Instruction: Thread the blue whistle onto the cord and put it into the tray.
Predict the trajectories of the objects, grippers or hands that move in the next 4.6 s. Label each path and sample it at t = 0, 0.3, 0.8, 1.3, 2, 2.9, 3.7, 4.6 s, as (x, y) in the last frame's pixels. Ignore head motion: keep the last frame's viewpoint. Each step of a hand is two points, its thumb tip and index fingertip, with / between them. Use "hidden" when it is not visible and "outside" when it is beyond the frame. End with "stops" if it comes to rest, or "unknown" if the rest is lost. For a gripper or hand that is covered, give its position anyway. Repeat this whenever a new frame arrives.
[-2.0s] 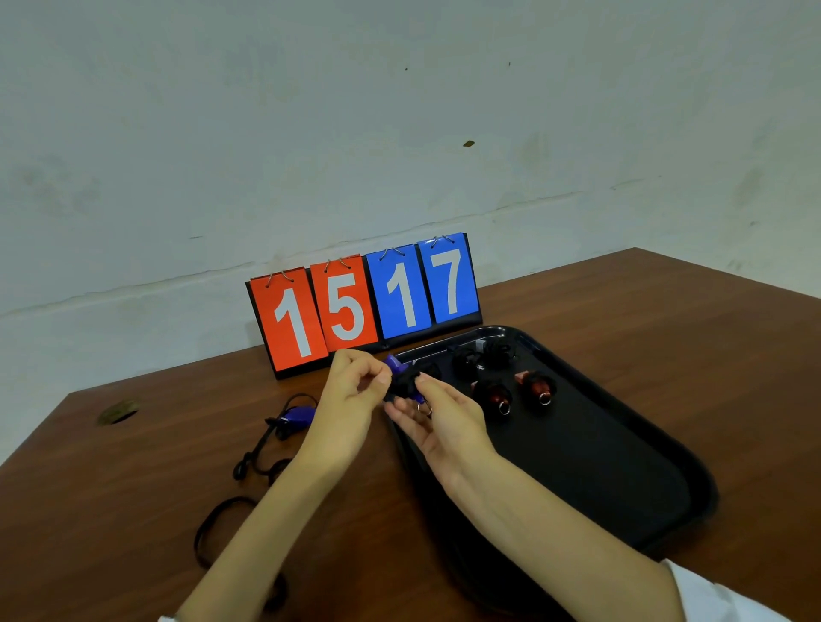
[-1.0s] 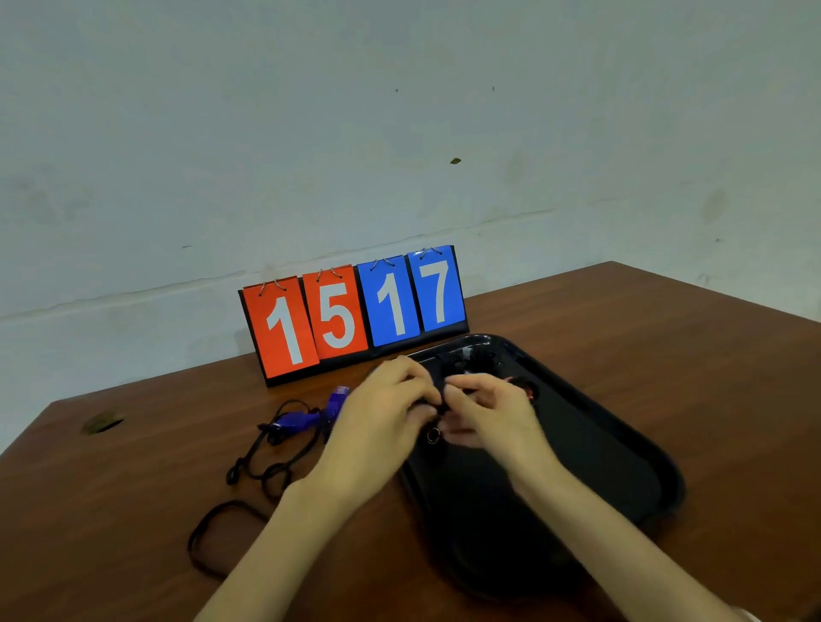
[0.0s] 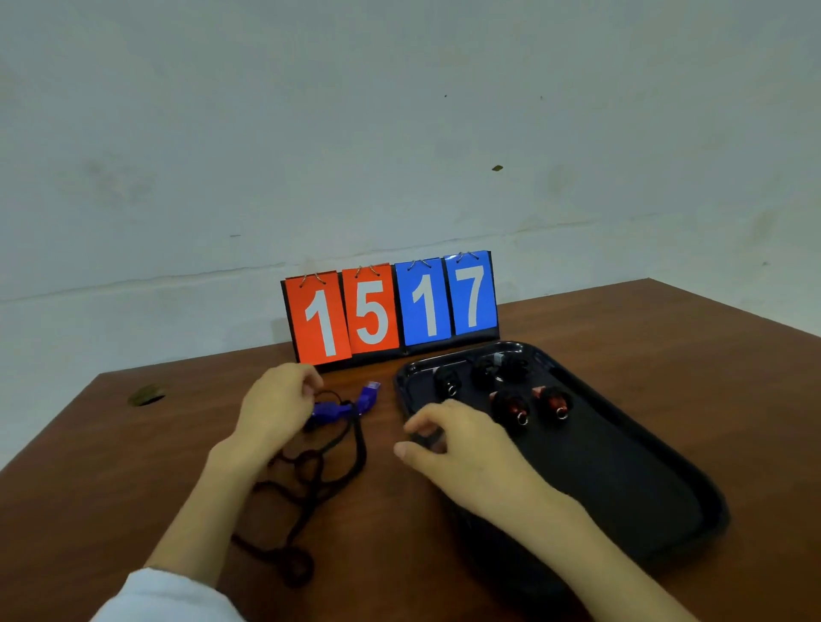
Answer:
translucent blue whistle with black cord: (508, 464) (518, 482) stops
solid blue whistle with black cord: (328, 412) (330, 410) (348, 320) (478, 320) (396, 353) (514, 315) (452, 331) (399, 350)
left hand: (312, 387)/(326, 384) (328, 411)/(322, 398) (354, 325)/(348, 340) (382, 386)/(384, 394) (357, 335)/(370, 343) (302, 383)/(308, 387) (400, 382)/(400, 393) (401, 373)/(402, 395)
right hand: (391, 438)/(398, 417) (324, 441)/(333, 423) (369, 367)/(366, 358) (470, 318)/(456, 316) (391, 357)/(385, 343) (514, 313)/(498, 318) (450, 340)/(445, 326) (415, 368)/(427, 349)

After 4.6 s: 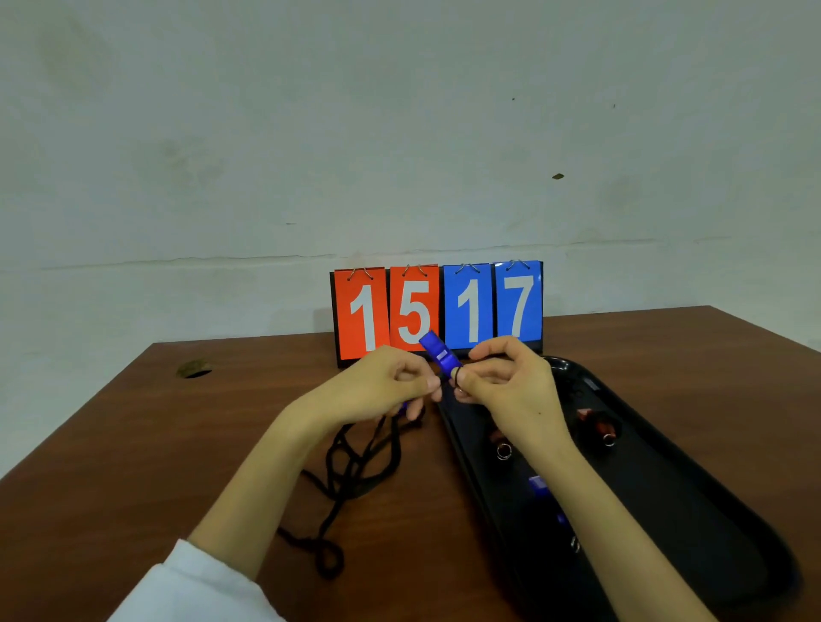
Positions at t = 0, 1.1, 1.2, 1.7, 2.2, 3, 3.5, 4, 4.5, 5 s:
solid blue whistle with black cord: (440, 353) (415, 401) (419, 418) (420, 437) (435, 394) (425, 470) (449, 383) (433, 458) (437, 395) (457, 378)
left hand: (439, 377)/(437, 400) (424, 409)/(415, 435) (425, 433)/(414, 451) (426, 405)/(425, 421) (429, 409)/(430, 443) (445, 421)/(426, 445) (445, 416)/(446, 445) (435, 412)/(437, 412) (415, 394)/(420, 417) (427, 402)/(436, 393)
right hand: (453, 373)/(468, 356) (438, 409)/(431, 389) (431, 425)/(422, 406) (450, 452)/(429, 404) (460, 413)/(445, 385) (453, 477)/(421, 430) (468, 402)/(458, 374) (456, 454)/(434, 438) (457, 418)/(437, 376) (466, 401)/(461, 374)

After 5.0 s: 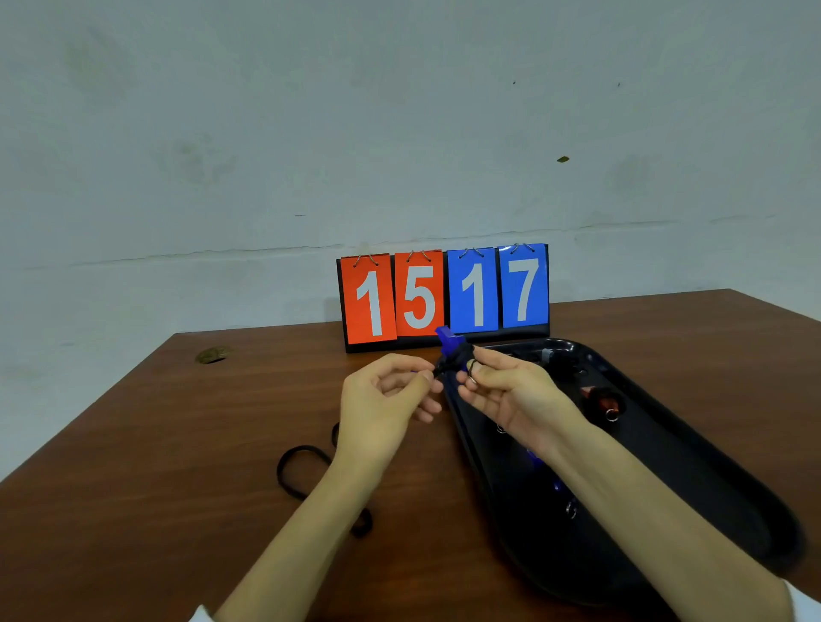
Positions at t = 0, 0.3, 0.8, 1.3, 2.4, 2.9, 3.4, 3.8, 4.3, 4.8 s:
solid blue whistle with black cord: (455, 351) (453, 350) (429, 370) (431, 375) (445, 376) (446, 371) (446, 378) (446, 381) (445, 385) (444, 390)
left hand: (426, 374)/(434, 365) (414, 388)/(419, 380) (420, 362)/(423, 365) (426, 371)/(426, 359) (429, 382)/(433, 359) (433, 381)/(431, 361) (440, 386)/(441, 370) (435, 385)/(440, 370) (430, 388)/(438, 380) (442, 401)/(444, 381)
right hand: (465, 374)/(460, 349) (462, 372)/(462, 347) (442, 383)/(440, 357) (437, 387)/(437, 356) (445, 385)/(448, 355) (446, 382)/(445, 353) (449, 388)/(444, 359) (447, 386)/(445, 354) (450, 387)/(448, 357) (451, 389)/(449, 366)

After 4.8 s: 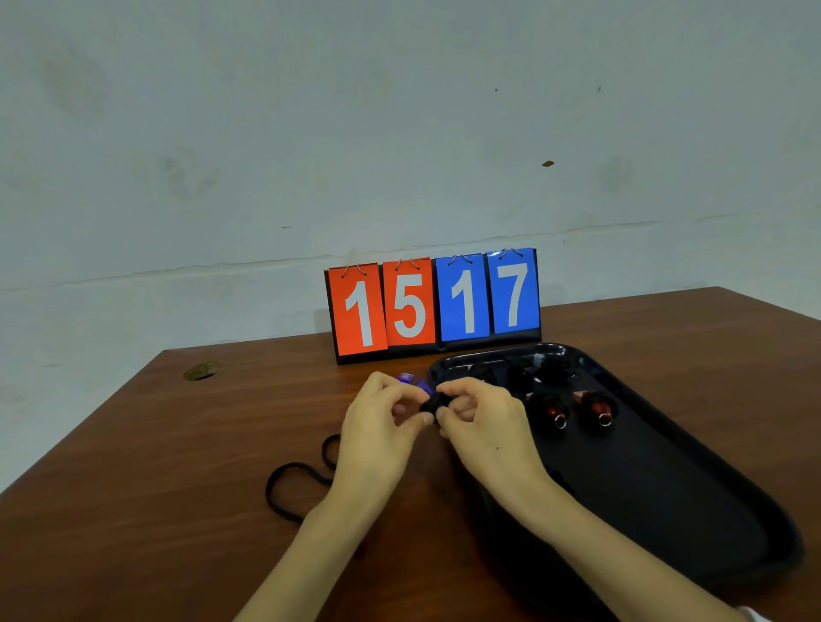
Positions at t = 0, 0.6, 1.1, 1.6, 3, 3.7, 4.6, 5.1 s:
left hand: (431, 412)/(432, 392) (434, 399)/(434, 389) (426, 410)/(434, 413) (408, 410)/(414, 378) (409, 387)/(408, 374) (429, 431)/(431, 416) (419, 396)/(425, 391) (410, 386)/(416, 378)
right hand: (439, 399)/(437, 376) (437, 404)/(435, 375) (437, 419)/(432, 397) (440, 411)/(435, 390) (439, 419)/(430, 399) (443, 429)/(431, 410) (440, 427)/(432, 406) (432, 428)/(424, 413)

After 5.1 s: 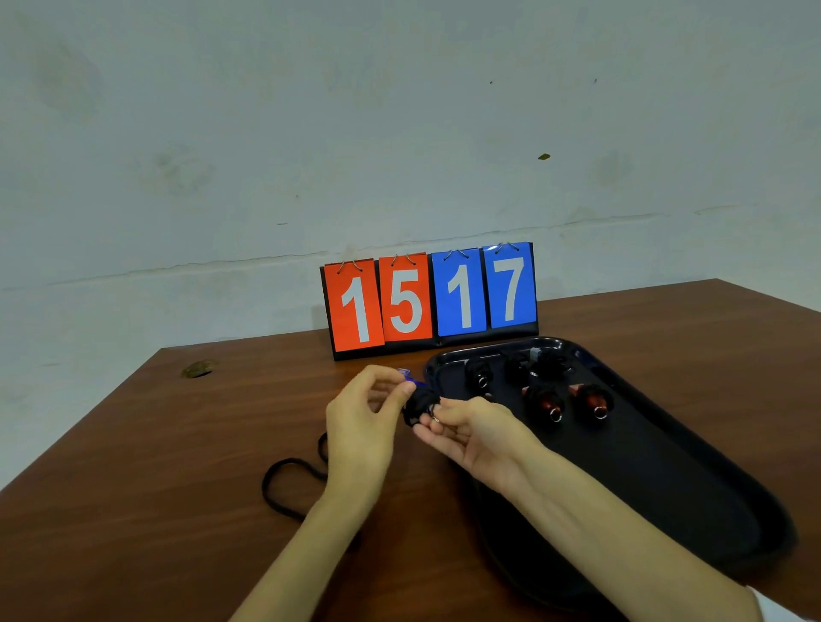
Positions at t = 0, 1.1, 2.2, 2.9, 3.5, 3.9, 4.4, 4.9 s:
solid blue whistle with black cord: (421, 400) (480, 395) hidden hidden hidden hidden hidden hidden
translucent blue whistle with black cord: (402, 376) (402, 376) hidden (403, 361) (487, 346) (465, 347) (508, 325) (472, 353)
left hand: (407, 381)/(413, 373) (483, 391)/(479, 370) (411, 369)/(415, 366) (412, 371)/(399, 364) (442, 393)/(447, 421) (448, 388)/(457, 396) (406, 361)/(399, 414) (355, 359)/(356, 365)
right hand: (429, 422)/(422, 407) (485, 395)/(485, 391) (494, 386)/(491, 388) (430, 361)/(431, 382) (489, 335)/(467, 349) (470, 339)/(448, 354) (506, 323)/(485, 323) (475, 349)/(470, 365)

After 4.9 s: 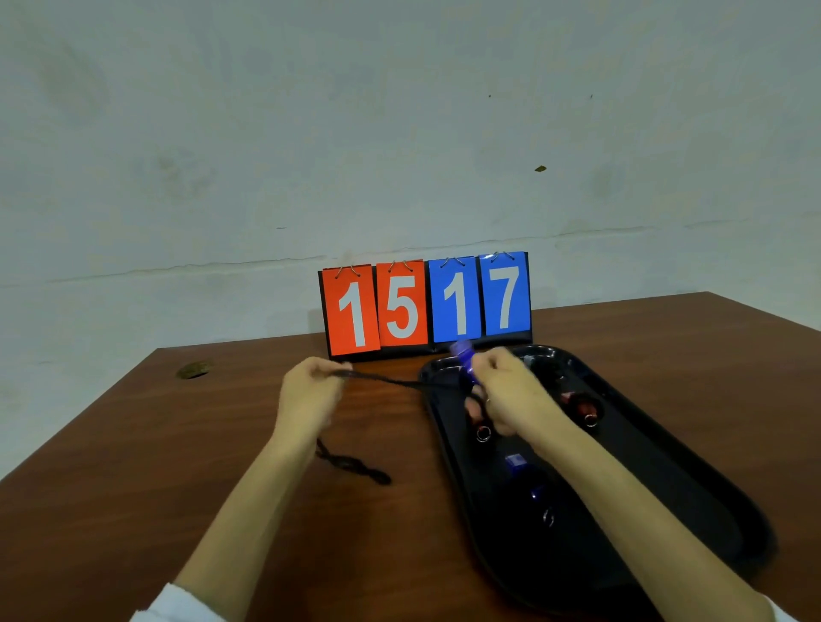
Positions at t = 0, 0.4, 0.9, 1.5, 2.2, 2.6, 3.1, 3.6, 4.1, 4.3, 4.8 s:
translucent blue whistle with black cord: (466, 360) (440, 347) (442, 368) (405, 386) (399, 465) (411, 389) (408, 447) (400, 406) (423, 414) (425, 446) (403, 445)
left hand: (350, 364)/(351, 370) (396, 398)/(402, 353) (417, 411)/(416, 413) (400, 394)/(407, 413) (434, 436)/(409, 439) (409, 392)/(401, 439) (425, 413)/(407, 445) (411, 391)/(410, 435) (437, 419)/(419, 454) (441, 424)/(424, 448) (424, 403)/(411, 423)
right hand: (468, 357)/(463, 373) (439, 355)/(432, 349) (454, 380)/(444, 355) (426, 398)/(428, 373) (429, 455)/(410, 413) (437, 405)/(428, 369) (435, 439)/(421, 432) (427, 422)/(404, 372) (445, 416)/(424, 400) (450, 435)/(419, 433) (430, 450)/(403, 400)

